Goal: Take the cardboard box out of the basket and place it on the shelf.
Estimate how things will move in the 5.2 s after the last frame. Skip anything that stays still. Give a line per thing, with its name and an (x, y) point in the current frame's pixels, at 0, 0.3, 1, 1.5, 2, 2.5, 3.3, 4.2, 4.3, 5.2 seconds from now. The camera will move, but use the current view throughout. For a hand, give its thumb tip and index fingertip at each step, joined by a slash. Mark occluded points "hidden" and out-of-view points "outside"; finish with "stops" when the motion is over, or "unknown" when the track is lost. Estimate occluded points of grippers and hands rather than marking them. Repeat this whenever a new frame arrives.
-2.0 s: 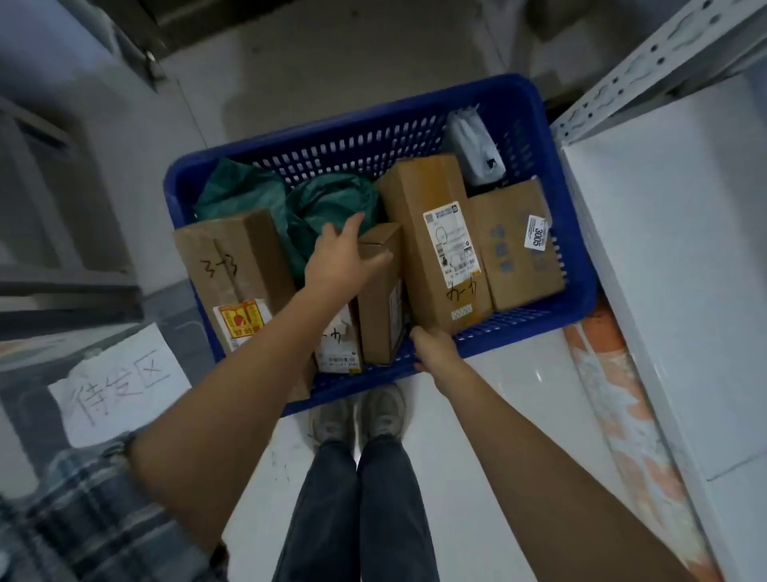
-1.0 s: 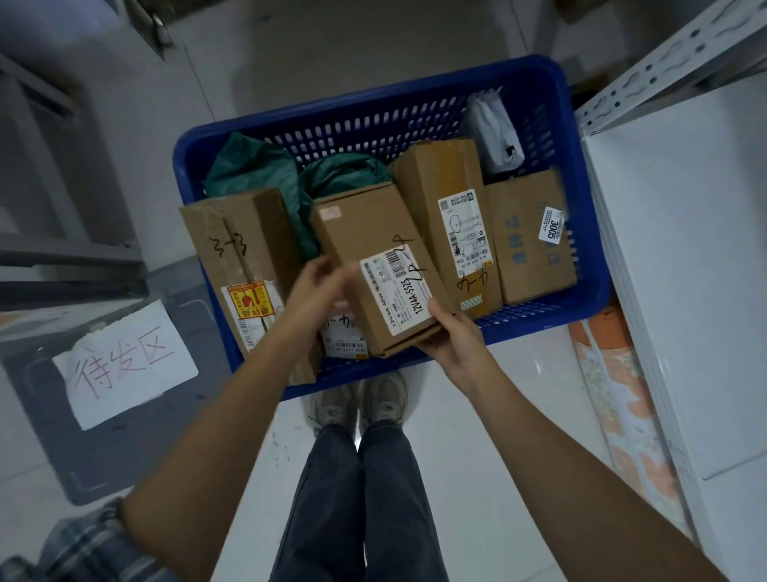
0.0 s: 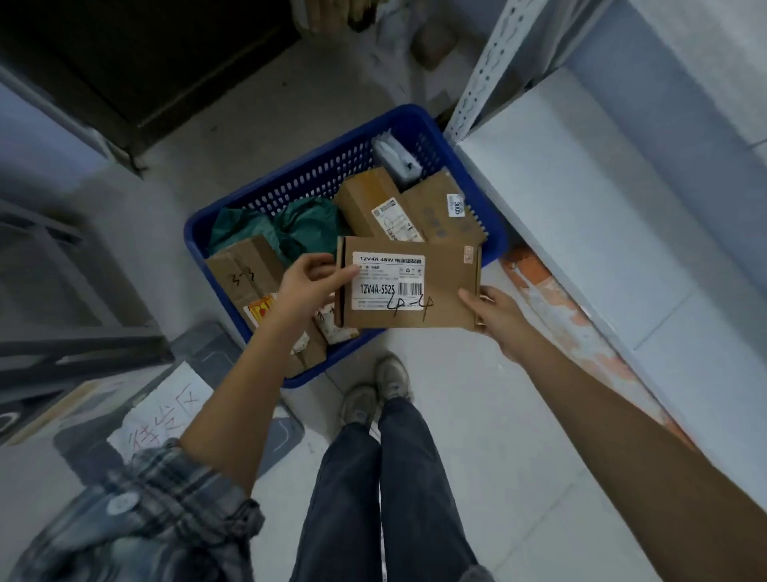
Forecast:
flat cardboard box with barcode label: (409, 283) (505, 281) outside outside outside outside outside outside outside outside
left hand: (355, 262)/(338, 255) (438, 240)/(428, 213) unknown
right hand: (458, 291)/(462, 288) (582, 316)/(581, 300) outside unknown

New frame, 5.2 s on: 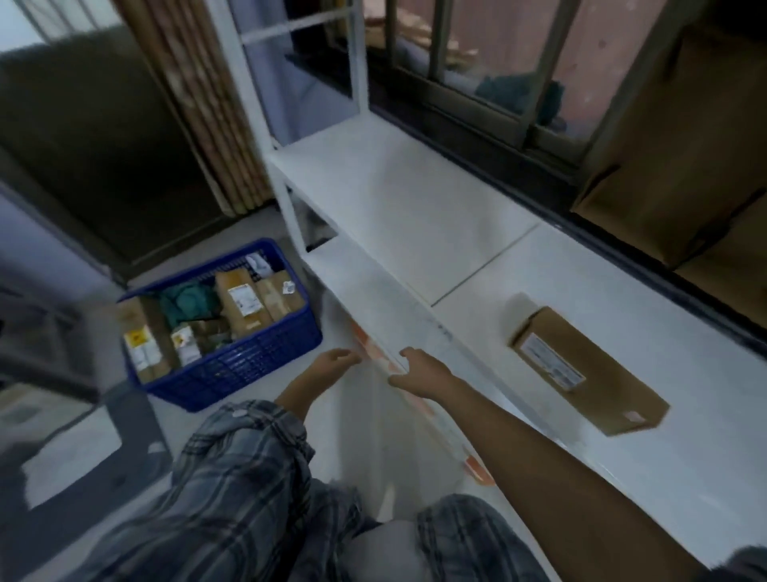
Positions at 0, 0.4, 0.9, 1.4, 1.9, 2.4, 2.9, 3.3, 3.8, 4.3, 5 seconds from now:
long cardboard box with yellow tape: (242, 301) (242, 301) (242, 301) (242, 301) (242, 301) (242, 301) (242, 301) (243, 301) (236, 293) (218, 277) (241, 292)
left hand: (360, 356)/(355, 355) (240, 358)/(242, 365) (198, 317)/(202, 329) (172, 272)/(175, 287) (172, 275)/(176, 284) (204, 286)/(207, 294) (230, 309)/(227, 315) (233, 277)/(224, 264) (225, 267)/(216, 262) (196, 271)/(176, 256) (228, 307)/(214, 324)
right hand: (386, 377)/(401, 352) (282, 360)/(298, 331) (224, 315)/(245, 303) (219, 274)/(225, 271) (220, 267)/(226, 263) (227, 281)/(239, 282) (253, 305)/(258, 310) (250, 320)/(257, 331) (244, 309)/(253, 319) (246, 274)/(262, 270) (237, 268)/(261, 259)

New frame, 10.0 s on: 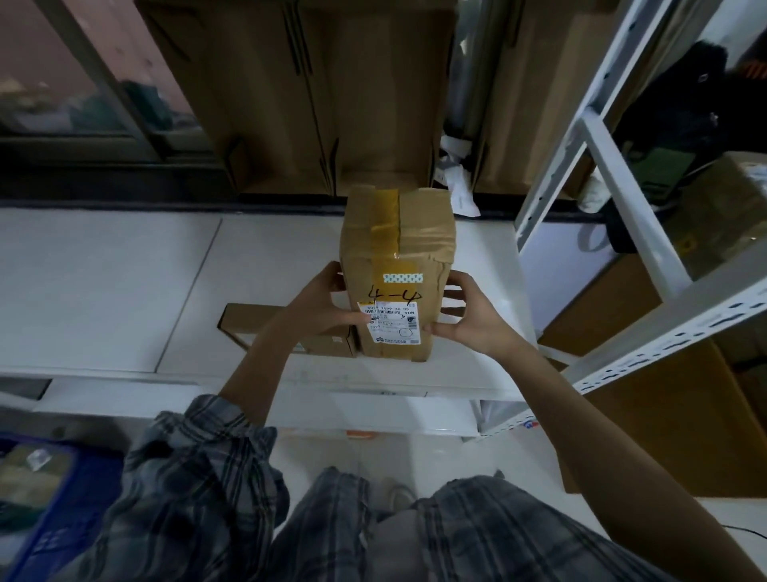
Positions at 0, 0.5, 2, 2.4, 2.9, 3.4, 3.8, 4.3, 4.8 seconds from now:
long cardboard box with yellow tape: (397, 274) (405, 290) stops
left hand: (371, 318)/(356, 276) (351, 335)/(316, 278) outside outside outside outside outside outside outside
right hand: (425, 325)/(439, 277) (428, 397)/(442, 395) outside outside outside outside outside outside outside

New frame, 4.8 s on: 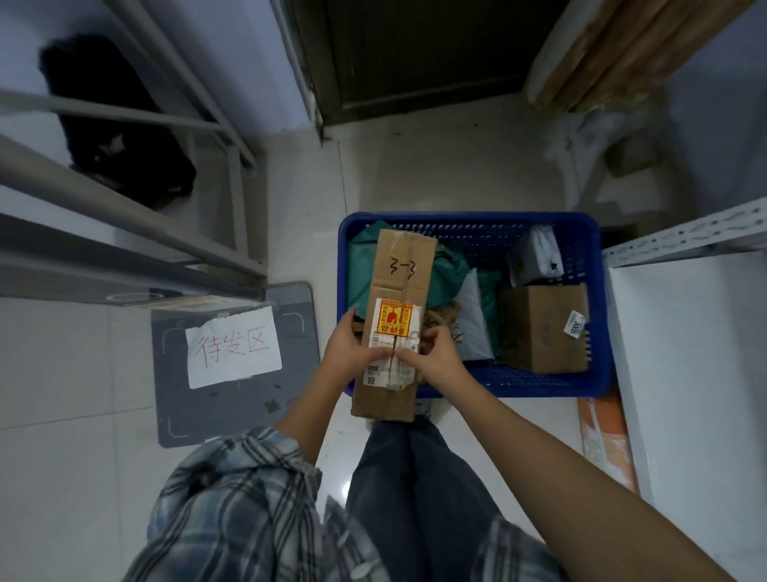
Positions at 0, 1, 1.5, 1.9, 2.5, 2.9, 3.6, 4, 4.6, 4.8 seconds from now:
long cardboard box marked 3-3: (393, 325) (608, 403) outside hidden hidden hidden hidden hidden hidden hidden
left hand: (397, 346)/(360, 310) (627, 451)/(599, 343) unknown
right hand: (395, 351)/(419, 335) (617, 467)/(707, 400) unknown

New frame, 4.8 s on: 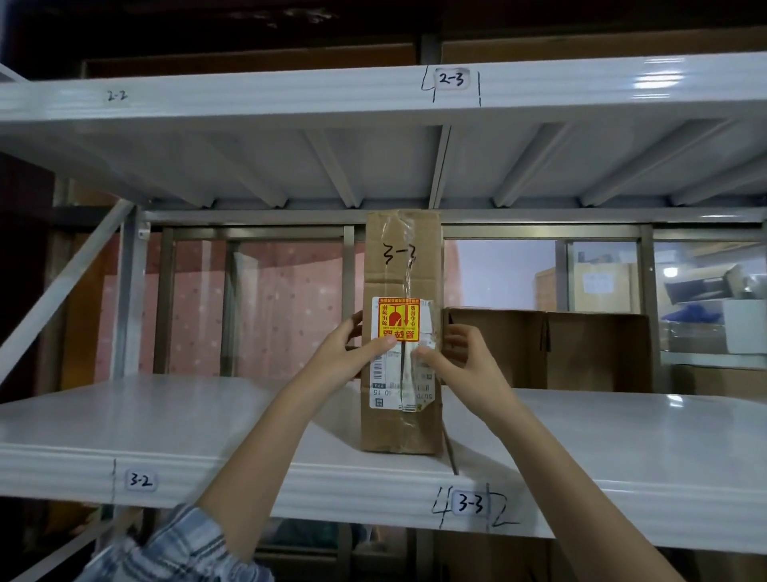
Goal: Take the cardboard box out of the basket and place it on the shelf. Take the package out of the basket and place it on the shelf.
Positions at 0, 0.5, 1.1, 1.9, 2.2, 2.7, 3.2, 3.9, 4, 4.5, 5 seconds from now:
long cardboard box marked 3-3: (401, 331) (377, 323) (398, 325) (405, 324) (405, 324) hidden hidden hidden hidden hidden hidden
left hand: (395, 334)/(380, 309) (328, 377)/(304, 341) (375, 402)/(359, 363) (359, 406)/(323, 362) (146, 497)/(149, 453) unknown
right hand: (416, 345)/(446, 320) (364, 372)/(382, 330) (384, 379)/(436, 333) (370, 428)/(389, 377) (123, 532)/(139, 458) unknown

